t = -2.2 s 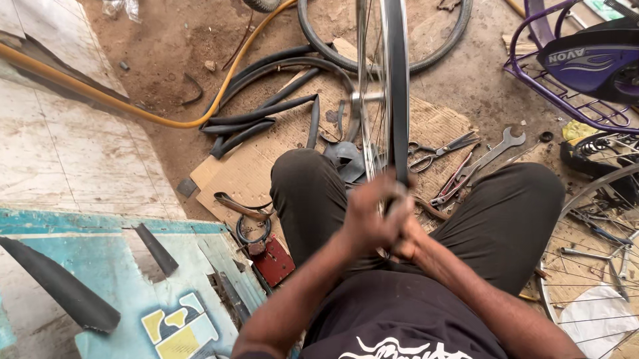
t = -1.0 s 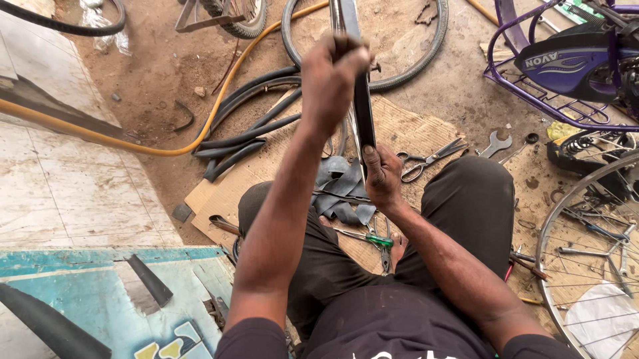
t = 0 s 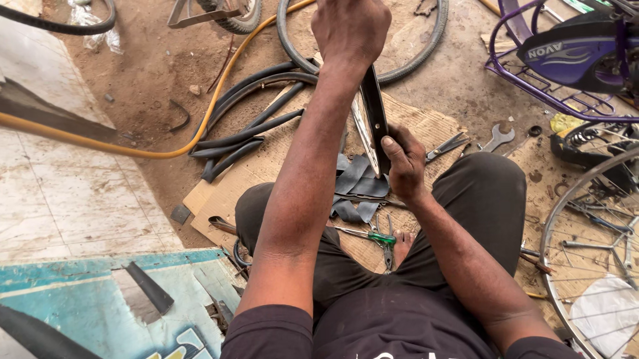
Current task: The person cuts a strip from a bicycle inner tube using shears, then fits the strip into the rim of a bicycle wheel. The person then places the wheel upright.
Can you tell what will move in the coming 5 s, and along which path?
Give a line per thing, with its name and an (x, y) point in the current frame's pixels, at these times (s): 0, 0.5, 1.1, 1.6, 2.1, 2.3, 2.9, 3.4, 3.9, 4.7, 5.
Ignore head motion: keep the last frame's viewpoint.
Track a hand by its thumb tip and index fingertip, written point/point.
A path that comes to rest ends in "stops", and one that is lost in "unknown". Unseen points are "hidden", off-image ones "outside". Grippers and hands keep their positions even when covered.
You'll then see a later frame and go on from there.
spoked bicycle wheel with black rim strip: (359, 80) (359, 75) (332, 92) (342, 94) (360, 111) (353, 98) (362, 98) (374, 95) (370, 101) (384, 105) (386, 107)
left hand: (361, 3)/(361, 7) (356, 8)/(358, 8) (325, 111)/(331, 87) (341, 114)/(347, 94) (373, 119)/(344, 83) (359, 126)/(329, 88) (358, 127)/(344, 94) (294, 133)/(296, 137) (308, 206)/(308, 211) (331, 104)/(336, 99) (323, 118)/(330, 119)
right hand: (386, 139)/(378, 130) (365, 155)/(374, 145) (373, 83)/(371, 82) (373, 81)/(369, 84) (382, 76)/(386, 71) (379, 80)/(381, 83) (389, 82)/(387, 93) (401, 75)/(398, 79) (391, 88)/(391, 99) (403, 84)/(399, 93) (392, 91)/(397, 105)

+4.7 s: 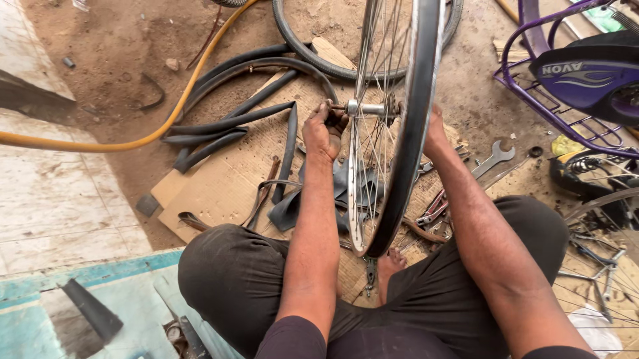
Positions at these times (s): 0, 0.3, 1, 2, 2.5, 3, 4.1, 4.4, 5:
spoked bicycle wheel with black rim strip: (384, 109) (386, 111) (394, 108) (399, 110) (389, 112) (397, 110) (385, 111) (389, 114) (393, 111)
left hand: (325, 100)/(331, 96) (315, 115)/(323, 118) (276, 118)/(277, 121) (268, 122)/(273, 121) (348, 101)/(350, 101) (253, 123)/(260, 120) (346, 102)/(347, 109) (308, 115)/(306, 122) (361, 92)/(362, 104)
right hand: (408, 89)/(402, 97) (395, 94)/(399, 111) (406, 94)/(405, 111) (409, 99)/(409, 116) (397, 93)/(401, 108) (409, 95)/(405, 111) (404, 91)/(399, 110) (407, 95)/(403, 109) (409, 101)/(406, 110)

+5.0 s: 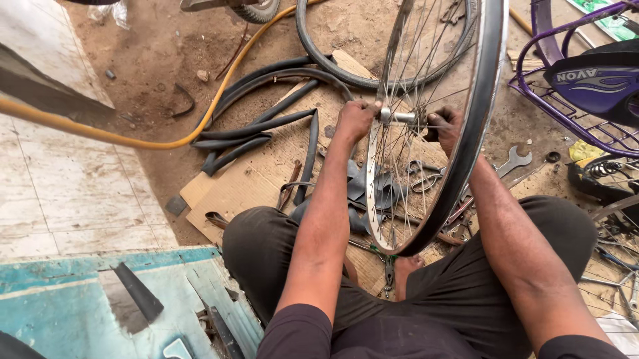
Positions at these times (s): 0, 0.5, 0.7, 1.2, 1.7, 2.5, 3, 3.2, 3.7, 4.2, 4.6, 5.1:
spoked bicycle wheel with black rim strip: (411, 117) (418, 121) (422, 119) (414, 118) (411, 119) (404, 120) (400, 120) (394, 121) (395, 118) (388, 118) (399, 119) (403, 120)
left hand: (381, 98)/(381, 110) (326, 103)/(330, 104) (340, 109)/(342, 107) (377, 112)/(376, 114) (313, 106)/(305, 102) (282, 123)/(288, 126) (367, 105)/(368, 108) (331, 111)/(332, 123) (363, 105)/(362, 107) (360, 110)/(358, 112) (366, 110)/(365, 110) (368, 106)/(369, 111)
right hand: (427, 107)/(424, 115) (430, 110)/(427, 118) (432, 111)/(429, 117) (423, 103)/(422, 111) (419, 105)/(419, 114) (419, 105)/(415, 109) (419, 113)/(416, 120) (407, 109)/(404, 118) (408, 119)/(406, 114) (408, 103)/(404, 111) (412, 103)/(407, 100) (418, 97)/(415, 106)

